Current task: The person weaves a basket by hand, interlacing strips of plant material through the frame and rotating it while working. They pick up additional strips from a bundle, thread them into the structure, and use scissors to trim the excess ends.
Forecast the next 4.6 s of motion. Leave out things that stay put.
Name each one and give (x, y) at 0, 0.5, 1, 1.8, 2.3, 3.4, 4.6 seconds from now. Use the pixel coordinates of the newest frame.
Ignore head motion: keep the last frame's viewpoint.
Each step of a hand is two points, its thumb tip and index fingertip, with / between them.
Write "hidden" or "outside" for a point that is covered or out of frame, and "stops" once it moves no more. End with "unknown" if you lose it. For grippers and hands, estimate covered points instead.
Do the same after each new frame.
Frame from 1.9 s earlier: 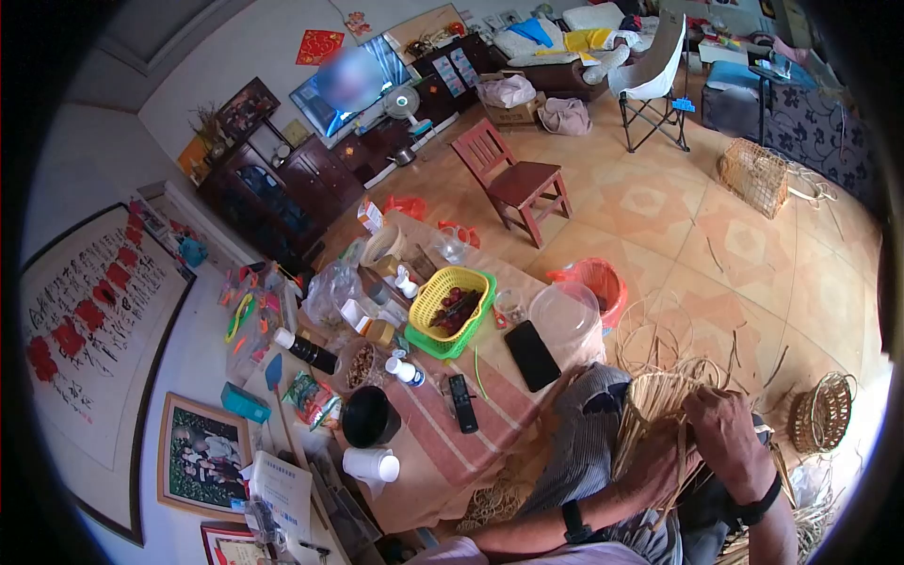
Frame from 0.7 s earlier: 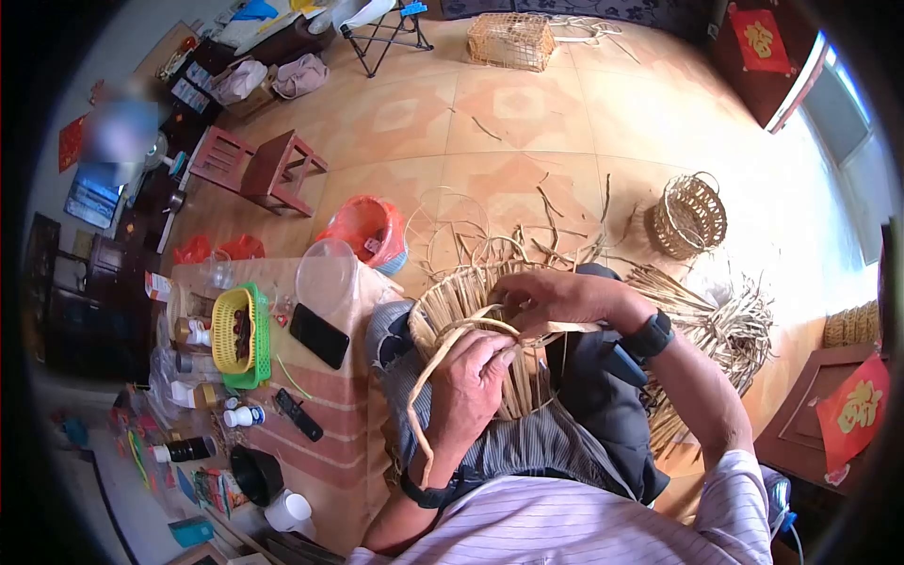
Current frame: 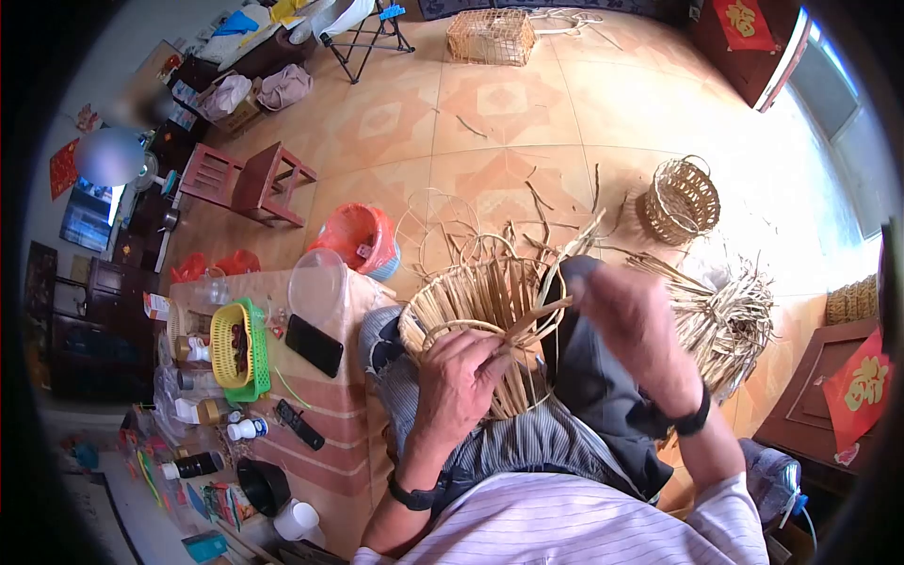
right hand: (575, 295)/(600, 303) (537, 376)/(531, 351) (525, 373)/(530, 353) (530, 371)/(539, 358) (532, 359)/(538, 352) (553, 381)/(549, 365) (506, 330)/(501, 314)

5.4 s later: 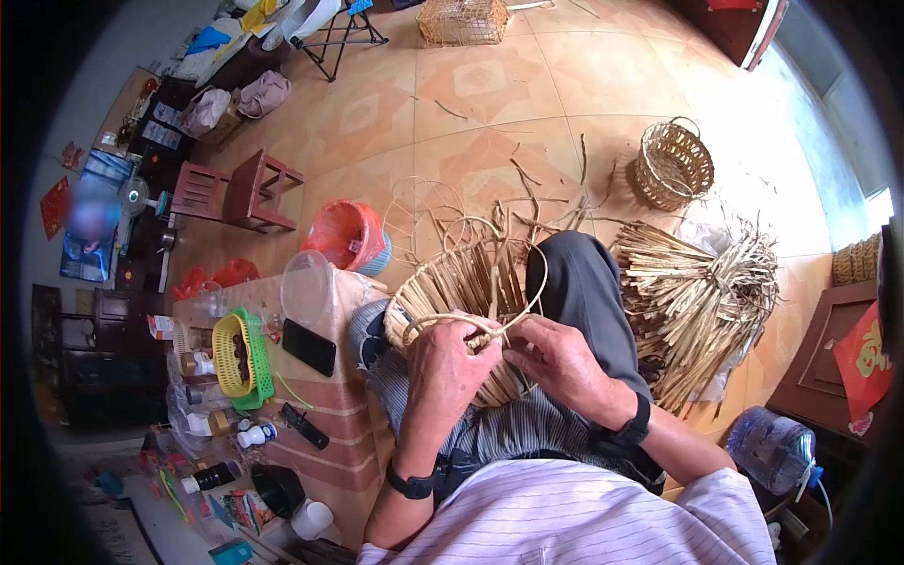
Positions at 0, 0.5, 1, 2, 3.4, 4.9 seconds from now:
partly woven straw basket: (460, 318) (457, 317) (455, 325) (448, 337) (440, 339) (456, 330)
left hand: (493, 341)/(487, 328) (496, 345)/(495, 327) (509, 341)/(503, 336) (480, 360)/(471, 349) (484, 354)/(469, 353) (491, 347)/(488, 347)
right hand: (512, 359)/(511, 340) (503, 369)/(505, 346) (520, 360)/(531, 358) (523, 345)/(528, 374) (493, 350)/(496, 329) (497, 363)/(503, 356)

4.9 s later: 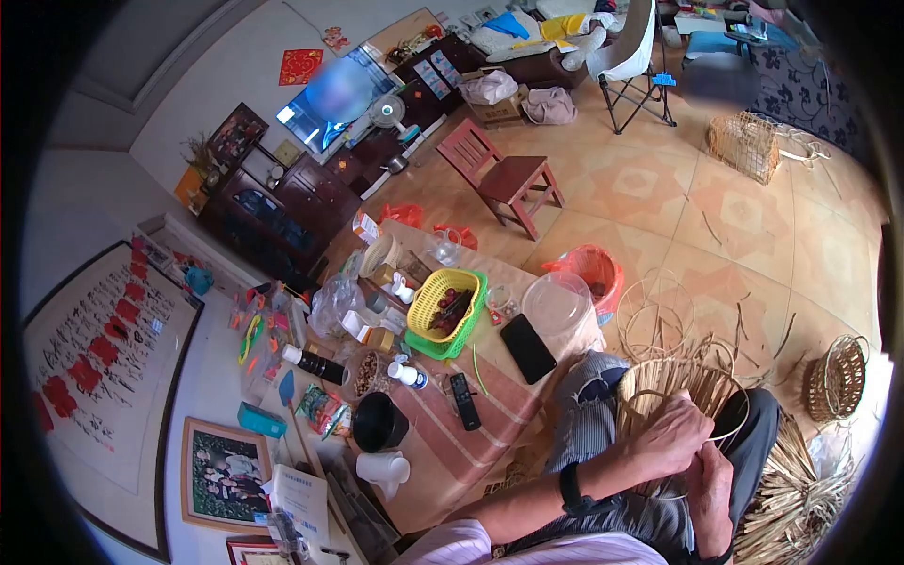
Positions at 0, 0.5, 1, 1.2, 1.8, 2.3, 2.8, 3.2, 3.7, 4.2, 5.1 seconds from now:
right hand: (686, 457)/(692, 454) (718, 470)/(722, 483) (771, 455)/(767, 471) (802, 481)/(797, 494) (740, 538)/(739, 540) (755, 531)/(755, 534) (782, 525)/(784, 524) (753, 518)/(754, 514) (748, 528)/(754, 531) (783, 500)/(788, 494) (766, 496)/(767, 493)

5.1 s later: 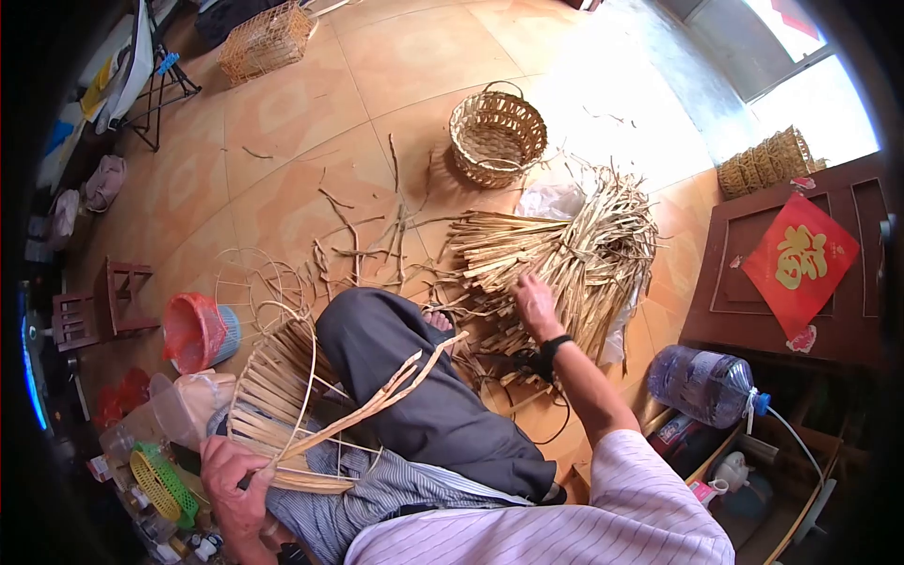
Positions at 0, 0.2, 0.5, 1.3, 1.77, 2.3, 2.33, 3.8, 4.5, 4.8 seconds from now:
partly woven straw basket: (294, 407) (295, 408) (294, 414) (293, 421) (291, 434) (279, 438) (279, 438) (265, 455) (272, 438) (271, 423)
long dried straw strip: hidden hidden (525, 338) (507, 373) (471, 471) (431, 460) (433, 453) (450, 483) (449, 486) (458, 480)
left hand: (275, 472)/(261, 466) (276, 474)/(262, 466) (273, 474)/(260, 467) (273, 477)/(260, 470) (292, 503)/(273, 488) (324, 539)/(320, 529) (316, 537)/(313, 528) (283, 471)/(264, 467) (299, 488)/(278, 478) (321, 484)/(302, 468)
right hand: (518, 296)/(515, 292) (493, 351)/(489, 346) (474, 386)/(475, 381) (413, 414)/(413, 403) (387, 543)/(388, 530) (448, 451)/(455, 437) (463, 429)/(474, 417) (407, 489)/(414, 489) (360, 480)/(344, 477) (360, 478)/(347, 479)

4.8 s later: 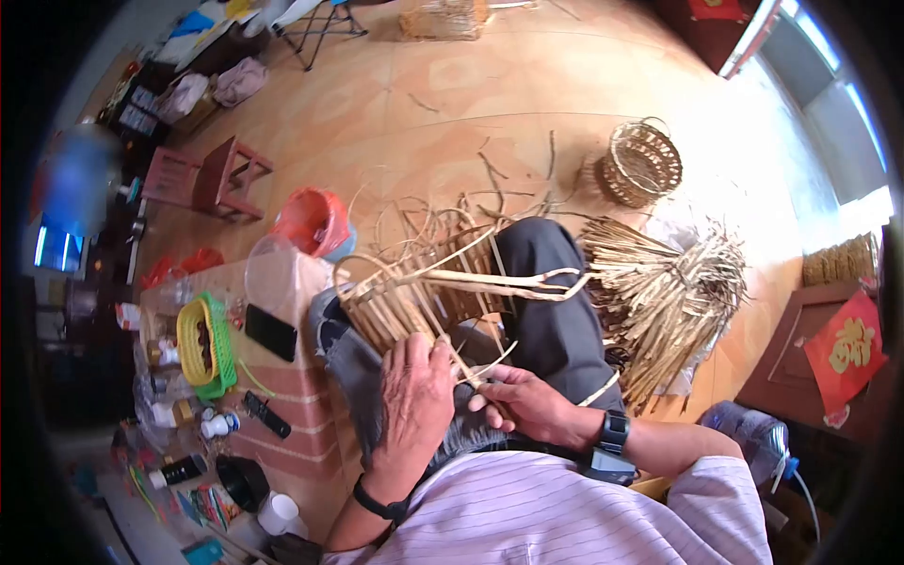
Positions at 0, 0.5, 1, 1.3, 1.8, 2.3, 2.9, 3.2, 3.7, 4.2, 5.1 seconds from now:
long dried straw strip: (579, 405) (566, 409) (571, 407) (573, 405) (559, 406) (550, 410) (568, 401) (566, 403) (570, 400) (571, 400) (557, 390)
left hand: (453, 370)/(445, 346) (463, 382)/(459, 374) (467, 377)/(464, 369) (465, 382)/(471, 370) (465, 385)/(468, 371) (465, 383)/(465, 373) (461, 379)/(462, 371) (462, 380)/(465, 373) (463, 379)/(464, 370) (470, 384)/(460, 375) (473, 376)/(464, 373)
right hand: (482, 383)/(467, 381) (475, 387)/(466, 395) (485, 392)/(490, 410) (487, 390)/(495, 412) (529, 332)/(532, 315) (511, 377)/(498, 358) (500, 396)/(485, 371) (487, 426)/(466, 402) (485, 417)/(490, 406) (488, 402)/(493, 396) (561, 377)/(559, 389)

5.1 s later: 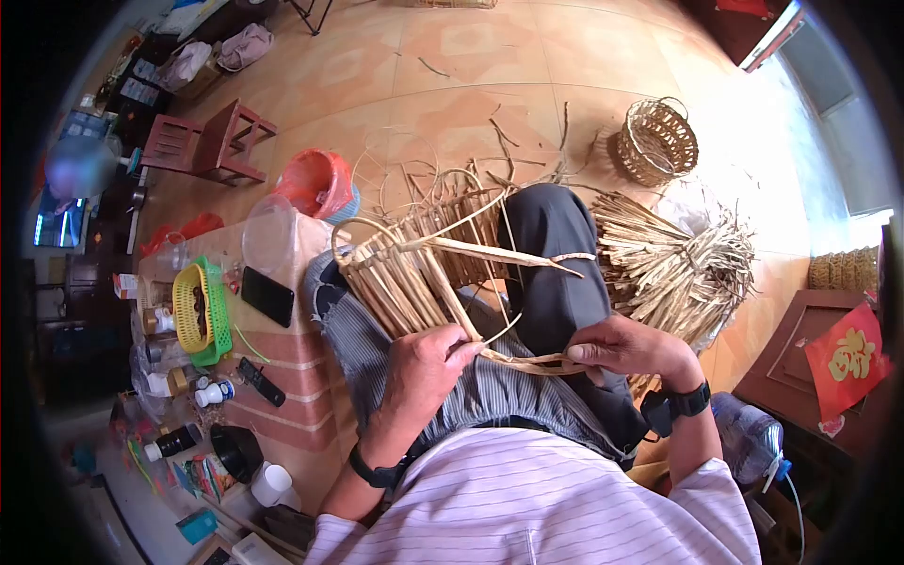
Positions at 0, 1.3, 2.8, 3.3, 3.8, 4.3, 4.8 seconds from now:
long dried straw strip: (565, 367) (571, 406) (453, 191) (467, 180) (479, 171) (536, 182) (539, 172)
left hand: (478, 347)/(468, 344) (473, 363)/(476, 344) (455, 327)/(443, 318) (417, 255)/(408, 242) (412, 255)/(407, 256) (421, 255)/(409, 252) (421, 257)/(410, 254)
right hand: (570, 353)/(566, 366) (487, 348)/(491, 378) (397, 219)/(409, 216) (425, 224)/(436, 215) (475, 137)/(487, 137) (488, 329)/(459, 283) (440, 289)/(429, 269)

